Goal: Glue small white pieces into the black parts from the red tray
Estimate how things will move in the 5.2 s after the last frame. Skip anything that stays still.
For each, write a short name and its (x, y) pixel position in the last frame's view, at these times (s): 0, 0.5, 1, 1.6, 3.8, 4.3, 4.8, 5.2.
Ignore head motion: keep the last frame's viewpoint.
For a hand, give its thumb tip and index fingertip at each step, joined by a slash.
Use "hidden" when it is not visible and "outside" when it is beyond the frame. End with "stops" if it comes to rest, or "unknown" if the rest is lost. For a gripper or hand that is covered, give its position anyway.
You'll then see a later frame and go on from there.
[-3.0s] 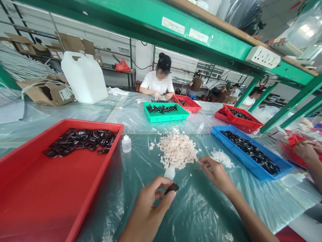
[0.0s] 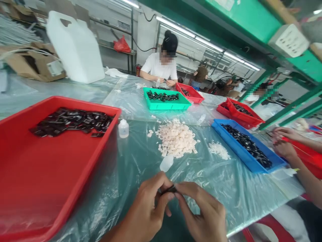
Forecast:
translucent glue squeeze bottle: (167, 163) (167, 163) (167, 163) (167, 163) (167, 163) (167, 163) (165, 168) (178, 151)
small black plastic part: (169, 190) (173, 191) (176, 193) (175, 194) hidden hidden hidden hidden
small black plastic part: hidden hidden hidden hidden hidden hidden (92, 144) (160, 159)
small white plastic piece: hidden hidden (225, 158) (186, 193) hidden hidden hidden hidden
right hand: (179, 197)/(175, 192) (223, 158)/(224, 155) (219, 156)/(219, 154) (190, 191)/(187, 197) (224, 159)/(220, 158) (182, 163)/(177, 153) (167, 173)/(167, 165) (179, 154)/(176, 148)

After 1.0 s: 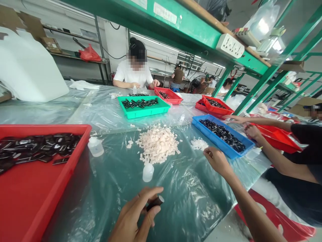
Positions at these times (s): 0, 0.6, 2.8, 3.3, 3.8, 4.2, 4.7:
translucent glue squeeze bottle: (148, 172) (148, 172) (148, 172) (148, 172) (145, 179) (154, 159) (155, 168)
small black plastic part: hidden hidden hidden hidden (41, 179) (134, 173) (132, 172)
small white plastic piece: (204, 152) (163, 201) hidden hidden hidden hidden hidden
left hand: (156, 204)/(161, 193) (157, 205)/(163, 203) unknown
right hand: (199, 152)/(199, 150) (165, 198)/(166, 204) (201, 155)/(199, 154) (161, 169)/(157, 160) (146, 183)/(147, 175) (154, 162)/(151, 156) (157, 172)/(151, 162)

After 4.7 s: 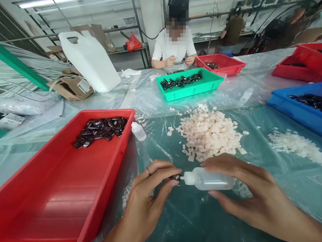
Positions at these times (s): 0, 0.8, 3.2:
translucent glue squeeze bottle: (210, 179) (224, 192) (247, 186)
small black plastic part: (175, 177) (183, 185) (179, 183)
left hand: (173, 179)/(185, 174) (180, 187)/(191, 180) (179, 188)/(188, 180)
right hand: (215, 187)/(205, 171) (226, 206)/(211, 180) (239, 191)/(230, 174)

